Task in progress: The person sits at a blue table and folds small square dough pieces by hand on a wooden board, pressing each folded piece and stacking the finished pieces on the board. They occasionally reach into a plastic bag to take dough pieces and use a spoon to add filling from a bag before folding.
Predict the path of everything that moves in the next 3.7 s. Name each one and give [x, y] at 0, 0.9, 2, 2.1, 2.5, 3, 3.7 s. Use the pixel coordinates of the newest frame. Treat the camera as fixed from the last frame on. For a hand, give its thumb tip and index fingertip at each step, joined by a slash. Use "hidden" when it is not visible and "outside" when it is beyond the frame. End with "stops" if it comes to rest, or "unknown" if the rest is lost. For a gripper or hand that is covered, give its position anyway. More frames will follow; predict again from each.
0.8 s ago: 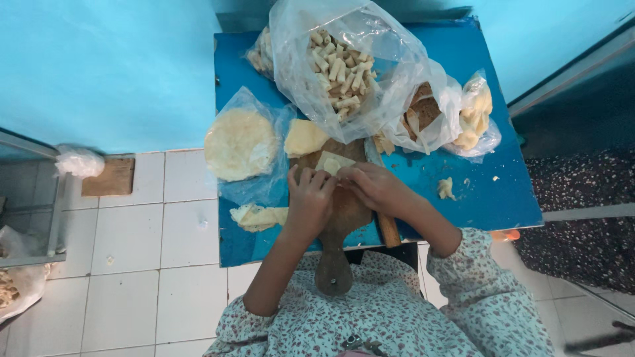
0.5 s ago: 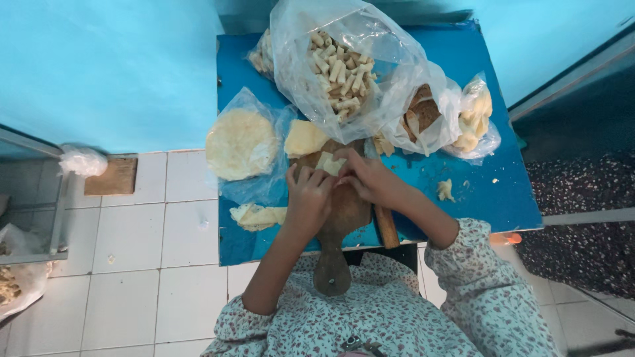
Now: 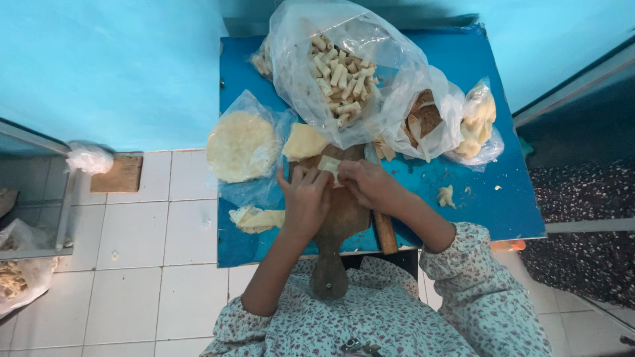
small hand-rolled dough piece: [329, 167] [328, 167] [328, 167] [328, 166] [332, 165] [332, 175] [380, 94]
left hand: [326, 186]/[330, 183] [325, 187]/[329, 178] [325, 185]/[324, 181] [324, 184]/[324, 180] [323, 184]/[319, 162] [328, 182]/[315, 154] [333, 182]/[323, 162]
right hand: [344, 185]/[341, 171] [348, 181]/[338, 175] [338, 179]/[334, 171] [338, 178]/[336, 168] [343, 188]/[330, 169] [340, 177]/[345, 161] [384, 116]/[410, 79]

